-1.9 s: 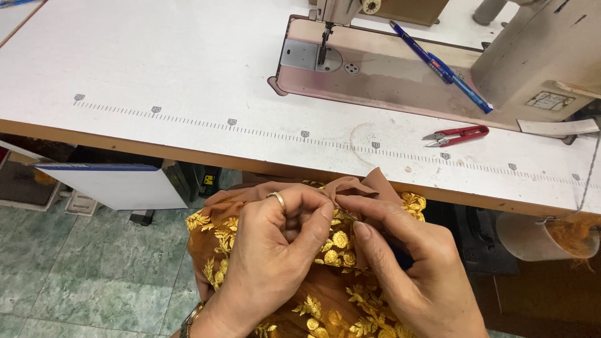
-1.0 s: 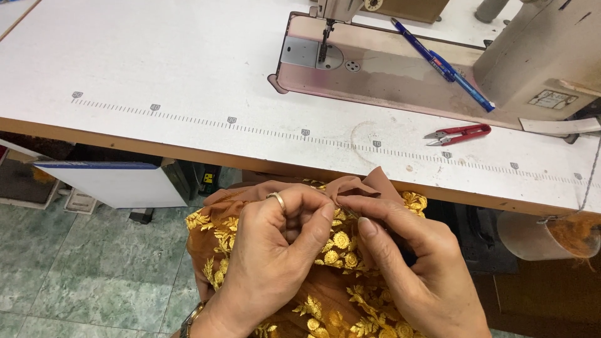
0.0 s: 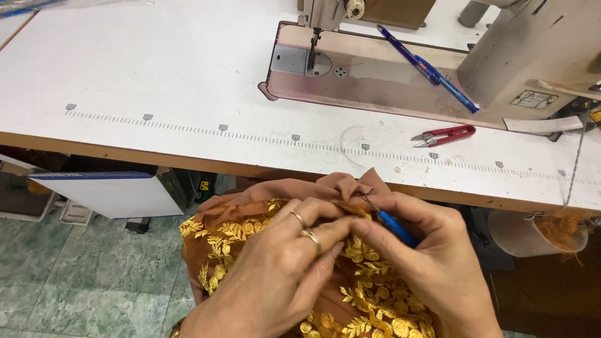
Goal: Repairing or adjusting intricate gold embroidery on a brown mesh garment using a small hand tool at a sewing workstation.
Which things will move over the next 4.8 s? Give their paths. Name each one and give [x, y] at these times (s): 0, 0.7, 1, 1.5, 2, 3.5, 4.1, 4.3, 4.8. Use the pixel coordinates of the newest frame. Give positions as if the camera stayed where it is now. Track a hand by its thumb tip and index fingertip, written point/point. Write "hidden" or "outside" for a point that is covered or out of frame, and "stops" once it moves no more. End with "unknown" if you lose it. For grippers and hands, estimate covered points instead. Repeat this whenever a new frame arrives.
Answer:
brown mesh garment with gold embroidery: [340, 272] [324, 269] [324, 272] [317, 270] stops
blue-handled seam ripper: [391, 223] [390, 211] [412, 205] [390, 223] [393, 234] [368, 196] [370, 198] [368, 197] [375, 190]
left hand: [337, 249]/[354, 218] [325, 211]/[327, 214] [319, 222]/[338, 211] [295, 196]/[305, 173] [319, 205]/[309, 161] [299, 207]/[312, 198] [310, 211]/[323, 208] [313, 211]/[326, 215] [309, 209]/[330, 208]
right hand: [355, 226]/[351, 209] [356, 209]/[349, 205] [380, 202]/[357, 190] [349, 231]/[352, 223] [346, 237]/[347, 241] [341, 202]/[347, 208] [343, 202]/[350, 210] [341, 202]/[345, 209] [362, 196]/[354, 190]

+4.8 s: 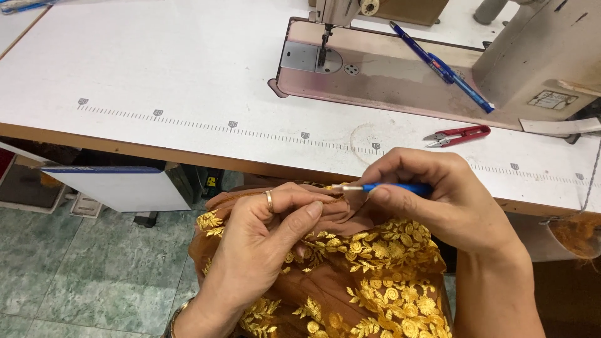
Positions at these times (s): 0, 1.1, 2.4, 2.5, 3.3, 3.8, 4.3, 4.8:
blue-handled seam ripper: [385, 188] [404, 195] [400, 200] [400, 199] [398, 202] [396, 203] stops
left hand: [318, 206]/[339, 205] [314, 202]/[334, 202] [313, 205]/[334, 204] [314, 205]/[334, 204] [314, 206]/[329, 207] [312, 204]/[325, 209] [313, 205]/[319, 217] [316, 208]/[324, 213]
right hand: [372, 194]/[363, 188] [359, 196]/[363, 209] [357, 199]/[364, 212] [357, 200]/[363, 213] [353, 201]/[365, 216] [350, 201]/[360, 216] [349, 201]/[361, 218] [348, 196]/[359, 212]

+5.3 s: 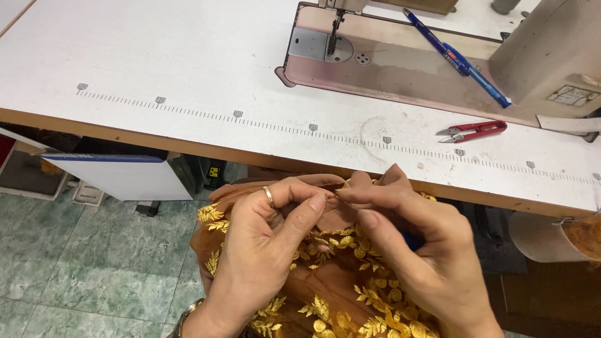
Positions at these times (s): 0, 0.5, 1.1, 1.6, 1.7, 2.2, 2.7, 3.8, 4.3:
blue-handled seam ripper: [406, 238] [403, 239] [401, 241] [398, 242] [397, 242] [393, 247] [394, 249] stops
left hand: [321, 198]/[335, 198] [321, 200]/[335, 199] [321, 202]/[335, 202] [323, 205]/[334, 201] [326, 206]/[334, 202] [330, 213]/[336, 204] stops

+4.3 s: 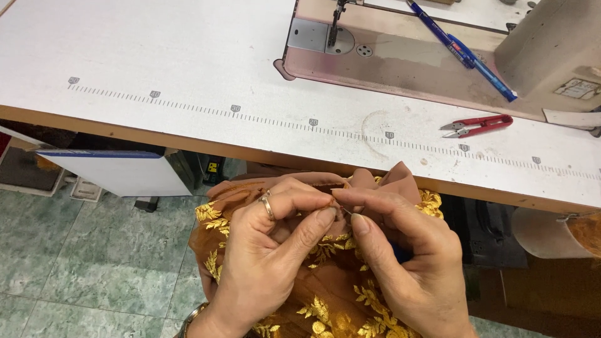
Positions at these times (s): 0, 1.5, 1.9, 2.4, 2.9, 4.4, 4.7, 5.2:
blue-handled seam ripper: [399, 253] [397, 249] [349, 187] [358, 191] hidden [401, 248] [400, 247] [344, 198]
left hand: [331, 214]/[336, 207] [338, 217]/[344, 212] [336, 214]/[344, 205] [342, 216]/[349, 213] [340, 228]/[344, 225] [320, 213]/[336, 198] stops
right hand: [356, 219]/[340, 200] [356, 214]/[345, 202] [366, 201]/[351, 182] [373, 200]/[351, 196] [446, 163]/[412, 163] [357, 219]/[342, 196] [355, 217]/[341, 199] [360, 209]/[338, 191]

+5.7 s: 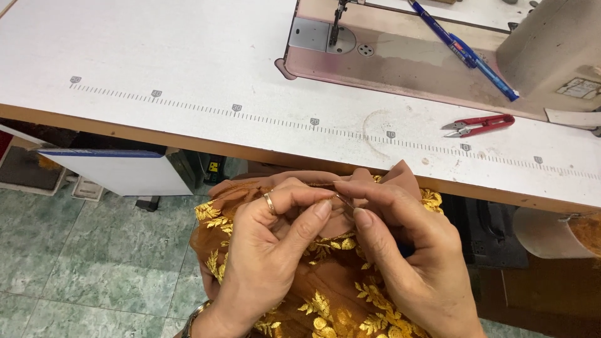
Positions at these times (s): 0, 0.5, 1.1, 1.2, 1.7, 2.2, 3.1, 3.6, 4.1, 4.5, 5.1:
blue-handled seam ripper: [402, 248] [401, 251] [399, 250] [400, 250] [401, 250] [400, 250] [397, 249] [347, 194] [388, 168] [409, 255] [405, 254]
left hand: [325, 206]/[337, 198] [324, 206]/[339, 199] [324, 208]/[339, 199] [324, 208]/[338, 199] [323, 208]/[338, 200] [325, 210]/[338, 202] [326, 212]/[336, 204] [338, 217]/[346, 214] [343, 221]/[355, 210] [332, 209]/[347, 202] [331, 211]/[347, 204]
right hand: [360, 214]/[339, 191] [357, 218]/[340, 193] [357, 218]/[338, 194] [357, 218]/[339, 193] [356, 218]/[339, 196] [357, 218]/[339, 198] [355, 216]/[337, 200] [357, 204]/[348, 214] [393, 184]/[378, 200] [365, 222]/[348, 199] [361, 220]/[345, 198]

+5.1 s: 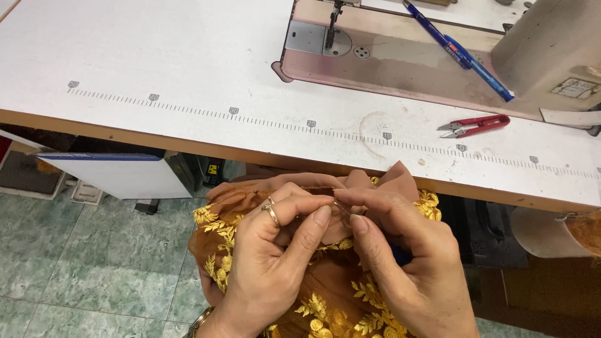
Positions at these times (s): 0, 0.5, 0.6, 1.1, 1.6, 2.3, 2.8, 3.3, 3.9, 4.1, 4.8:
blue-handled seam ripper: [398, 254] [397, 254] [396, 254] [351, 205] [350, 216] [395, 256] [395, 256] [390, 254] [400, 255] [405, 258] [394, 231]
left hand: [325, 212]/[340, 205] [324, 213]/[337, 204] [323, 214]/[338, 204] [324, 213]/[339, 209] [330, 216]/[337, 209] [319, 209]/[336, 203] [319, 211]/[337, 205] [320, 211]/[336, 205] [311, 204]/[341, 198] [304, 205]/[340, 196] [336, 229]/[335, 205]
right hand: [355, 221]/[339, 199] [353, 224]/[337, 200] [353, 223]/[337, 201] [361, 211]/[342, 200] [362, 223]/[346, 204] [353, 226]/[340, 205] [353, 225]/[340, 207] [350, 225]/[340, 210] [359, 223]/[346, 200] [367, 225]/[355, 202] [355, 217]/[364, 221]

